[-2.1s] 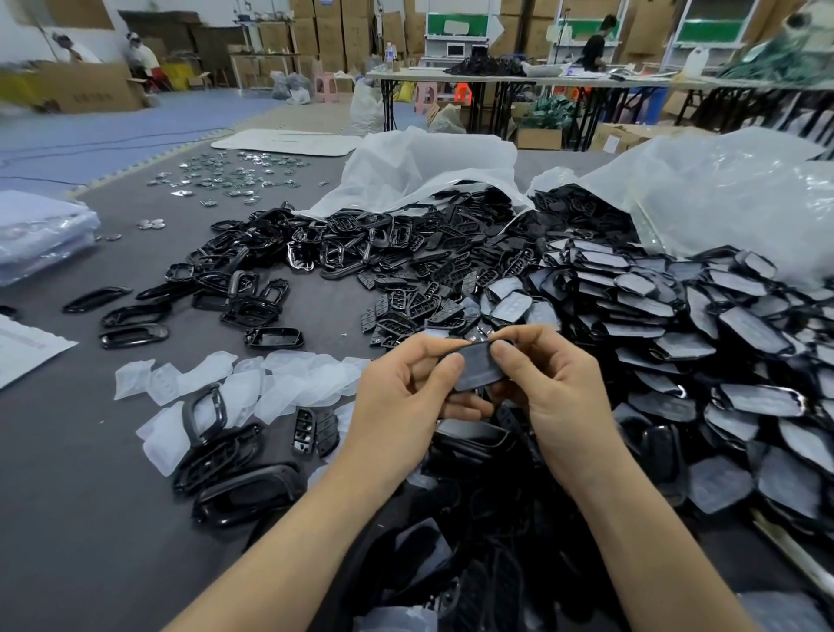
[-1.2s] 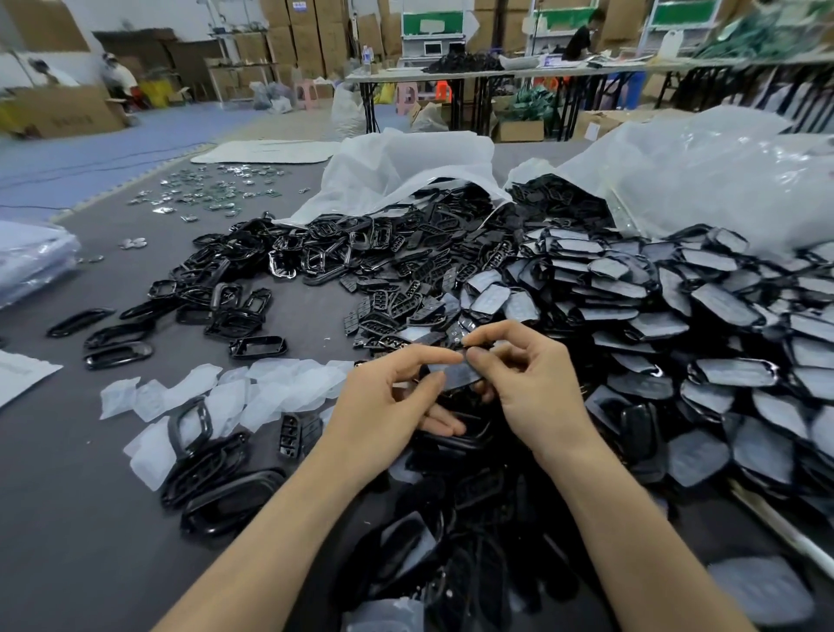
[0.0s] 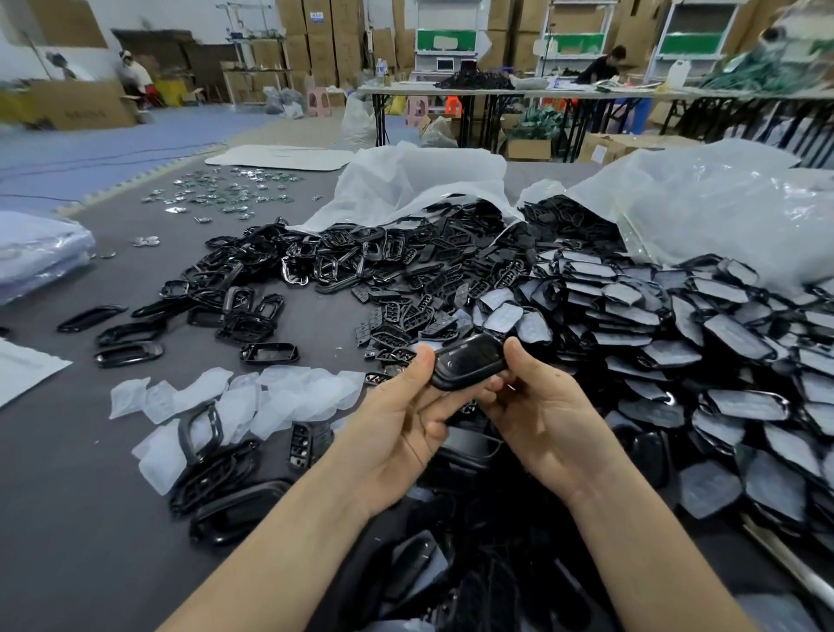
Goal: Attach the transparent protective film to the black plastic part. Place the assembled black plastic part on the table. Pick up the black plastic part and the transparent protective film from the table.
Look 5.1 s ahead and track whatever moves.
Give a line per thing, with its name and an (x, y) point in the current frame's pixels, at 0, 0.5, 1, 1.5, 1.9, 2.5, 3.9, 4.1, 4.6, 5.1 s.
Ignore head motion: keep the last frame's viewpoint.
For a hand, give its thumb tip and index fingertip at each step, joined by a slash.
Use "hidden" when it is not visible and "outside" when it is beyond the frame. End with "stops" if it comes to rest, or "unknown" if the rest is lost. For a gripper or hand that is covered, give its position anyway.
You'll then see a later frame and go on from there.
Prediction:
black key fob shell with film: (468, 362) (481, 358) (534, 404) (591, 396) (746, 387) hidden hidden hidden hidden hidden
glossy black key fob frame: (199, 433) (199, 433) (199, 433) (199, 433) (199, 433) (199, 433) hidden hidden (436, 337) (441, 354)
left hand: (431, 341)/(484, 343) (451, 358)/(478, 354) (518, 445)/(532, 409) (544, 484)/(571, 417) (471, 418)/(468, 380) (450, 413)/(459, 388) (234, 394)/(239, 404) (225, 367)/(245, 378) (415, 354)/(432, 347) (439, 356)/(452, 349)
right hand: (503, 341)/(495, 361) (516, 334)/(518, 360) (529, 337)/(523, 380) (595, 363)/(598, 368) (746, 367)/(759, 364) (464, 395)/(443, 384) (485, 382)/(472, 382) (480, 384)/(468, 387) (462, 388)/(455, 391) (433, 375)/(441, 374)

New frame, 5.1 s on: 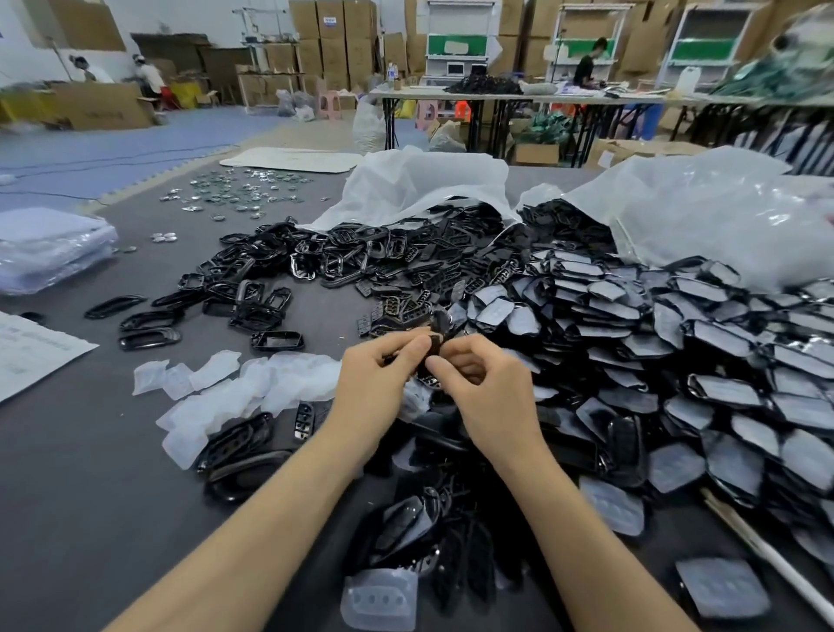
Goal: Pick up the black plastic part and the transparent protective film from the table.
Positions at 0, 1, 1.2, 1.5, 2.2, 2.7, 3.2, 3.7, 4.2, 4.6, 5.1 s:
glossy black key fob frame: (431, 337) (433, 337) (421, 336) (422, 334) (439, 342) (447, 341) (451, 348) (449, 358) (441, 357) (450, 334) (418, 332)
black button insert: hidden (457, 344) (456, 346) (457, 348) (450, 347) (454, 344) (458, 351) (457, 362) (449, 359) (457, 337) (421, 332)
left hand: (431, 341)/(442, 335) (430, 355)/(435, 312) (427, 356)/(438, 311) (431, 355)/(435, 309) (446, 368)/(448, 312) (438, 361)/(451, 334) (429, 352)/(451, 343) (437, 359)/(453, 354) (437, 366)/(445, 346) (428, 360)/(426, 307) (407, 347)/(408, 309)
right hand: (425, 358)/(433, 357) (461, 339)/(458, 339) (461, 342)/(458, 336) (462, 345)/(461, 341) (449, 343)/(448, 340) (453, 348)/(458, 343) (450, 356)/(446, 341) (457, 359)/(449, 349) (459, 345)/(449, 335) (478, 330)/(474, 321) (428, 349)/(436, 364)

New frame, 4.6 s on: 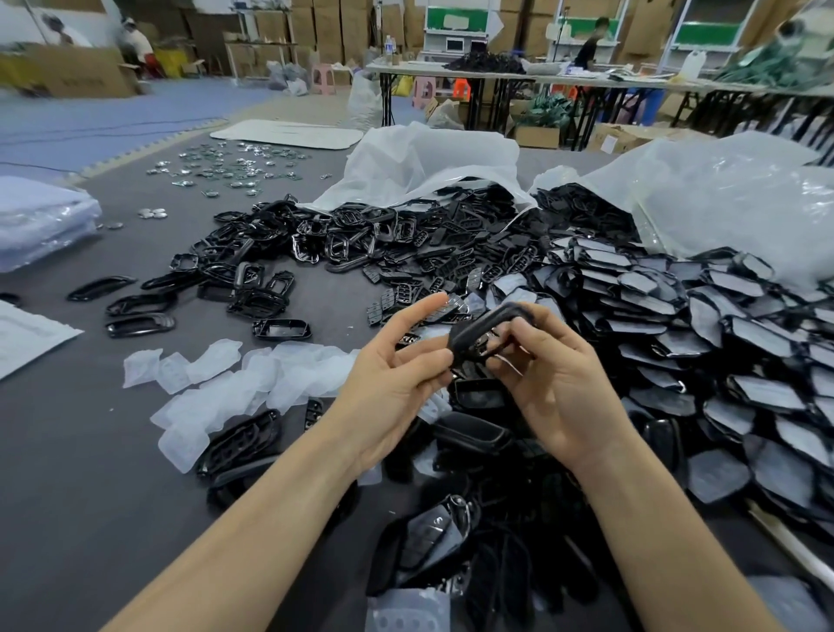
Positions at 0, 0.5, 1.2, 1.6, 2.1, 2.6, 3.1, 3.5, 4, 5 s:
glossy black key fob frame: (487, 331) (449, 327) (438, 347) (441, 343) (440, 349) (444, 348) (452, 337) (458, 332) (472, 330) (324, 297)
black button insert: (487, 332) (447, 326) (440, 342) (443, 338) (442, 344) (444, 342) (452, 331) (458, 327) (472, 330) (324, 296)
translucent protective film: (434, 405) (434, 405) (434, 405) (434, 405) (434, 405) (434, 405) (434, 405) (434, 405) (434, 405) (411, 394)
left hand: (453, 357)/(452, 298) (428, 342)/(430, 300) (438, 341)/(442, 341) (444, 338)/(446, 339) (442, 336)/(444, 344) (452, 346)/(444, 356) (447, 349)/(469, 346) (444, 337)/(475, 343) (455, 338)/(475, 349) (325, 287)/(320, 293)
right hand: (513, 326)/(508, 315) (456, 346)/(465, 361) (445, 358)/(444, 353) (448, 356)/(451, 361) (444, 360)/(447, 368) (448, 359)/(452, 364) (462, 351)/(457, 350) (471, 352)/(451, 338) (488, 359)/(445, 347) (398, 396)/(390, 368)

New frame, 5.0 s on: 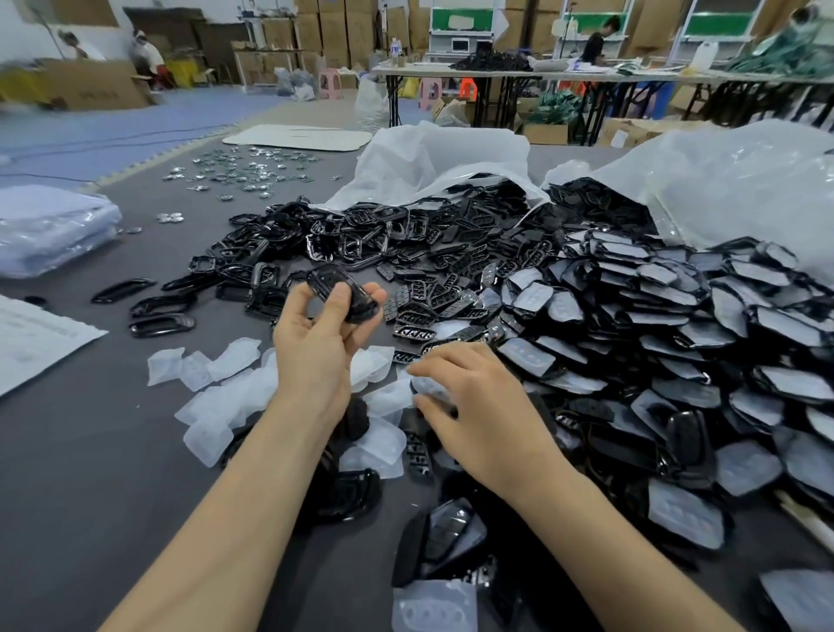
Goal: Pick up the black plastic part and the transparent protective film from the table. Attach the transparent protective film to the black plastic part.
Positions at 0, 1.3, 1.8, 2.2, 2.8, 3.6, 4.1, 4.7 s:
glossy black key fob frame: (343, 293) (449, 350) (463, 351) (475, 349) (482, 347) (489, 340) (477, 336) (478, 337)
black button insert: (343, 292) (449, 346) (463, 347) (475, 345) hidden hidden hidden hidden
translucent protective film: (431, 388) (493, 342) (512, 336) (515, 340) (495, 350) (498, 341) (489, 342) (485, 362)
left hand: (342, 283)/(338, 290) (452, 346)/(458, 336) (468, 363)/(484, 334) (475, 366)/(490, 315) (489, 370)/(495, 308) (491, 362)/(502, 299) (492, 356)/(494, 315) (491, 351)/(491, 294)
right hand: (417, 391)/(409, 363) (497, 331)/(496, 320) (515, 329)/(517, 316) (513, 317)/(515, 317) (492, 328)/(493, 327) (491, 325)/(508, 301) (498, 322)/(506, 317) (483, 340)/(484, 334)

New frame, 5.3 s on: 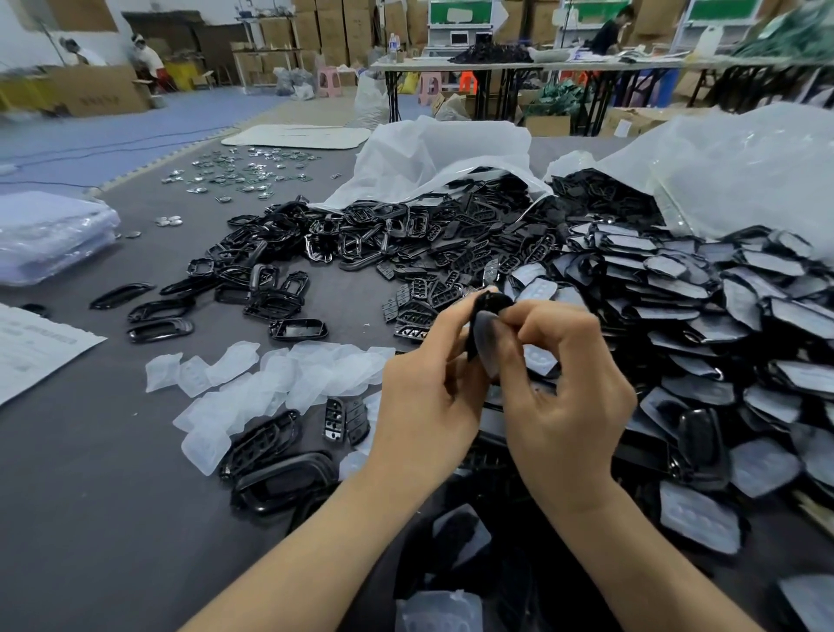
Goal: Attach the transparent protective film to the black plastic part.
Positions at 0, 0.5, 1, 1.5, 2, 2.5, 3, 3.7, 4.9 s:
glossy black key fob frame: (487, 330) (492, 338) (494, 352) (503, 364) (499, 359) (484, 349) (471, 357) (479, 352) (494, 354)
translucent protective film: (486, 341) (490, 343) (493, 353) (502, 360) (498, 356) (484, 349) (471, 357) (479, 352) (494, 354)
left hand: (481, 349)/(490, 292) (480, 346)/(506, 330) (490, 369)/(510, 350) (497, 371)/(525, 372) (492, 365)/(521, 353) (455, 340)/(479, 351) (453, 344)/(452, 356) (456, 323)/(467, 366) (493, 368)/(511, 325)
right hand: (502, 320)/(525, 332) (514, 315)/(531, 332) (495, 330)/(488, 312) (503, 340)/(510, 324) (501, 323)/(499, 319) (496, 329)/(503, 324) (479, 352)/(492, 346) (495, 350)/(510, 344) (508, 324)/(504, 321)

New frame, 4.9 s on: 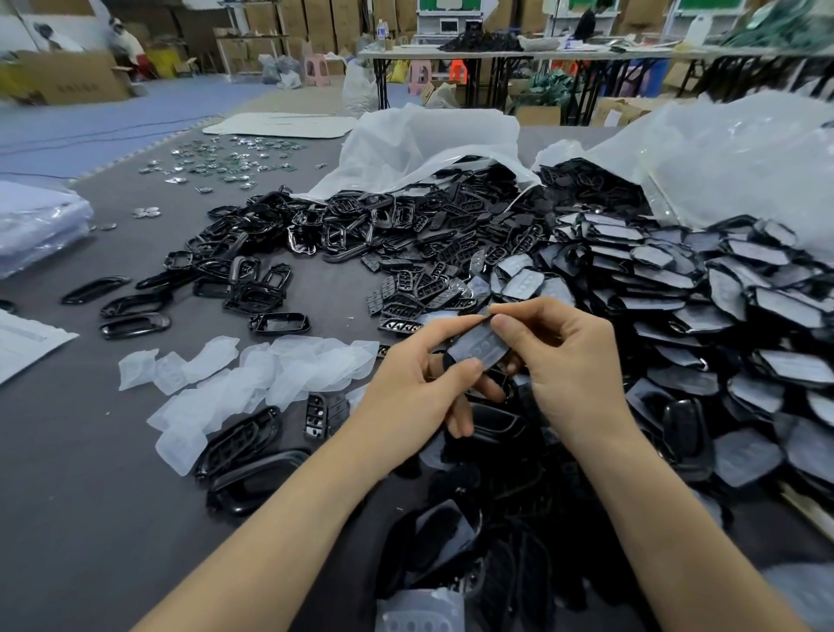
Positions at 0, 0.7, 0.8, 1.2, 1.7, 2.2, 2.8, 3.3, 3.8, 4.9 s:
glossy black key fob frame: (478, 347) (459, 328) (454, 324) (456, 327) (479, 337) (486, 345) (477, 337) (476, 339) (473, 341) hidden
translucent protective film: (478, 347) (459, 321) (454, 318) (454, 318) (478, 333) (486, 342) (477, 336) (476, 338) (473, 339) hidden
left hand: (477, 361)/(495, 318) (454, 332)/(462, 322) (451, 329)/(456, 325) (456, 334)/(455, 328) (481, 351)/(478, 341) (488, 357)/(476, 349) (479, 348)/(475, 344) (476, 345)/(478, 339) (468, 348)/(471, 345) (380, 347)/(392, 322)
right hand: (493, 317)/(488, 314) (482, 312)/(468, 335) (470, 326)/(461, 335) (462, 331)/(459, 344) (485, 322)/(483, 328) (480, 320)/(496, 338) (511, 295)/(473, 312) (491, 310)/(471, 325) (470, 325)/(470, 323) (656, 315)/(660, 328)

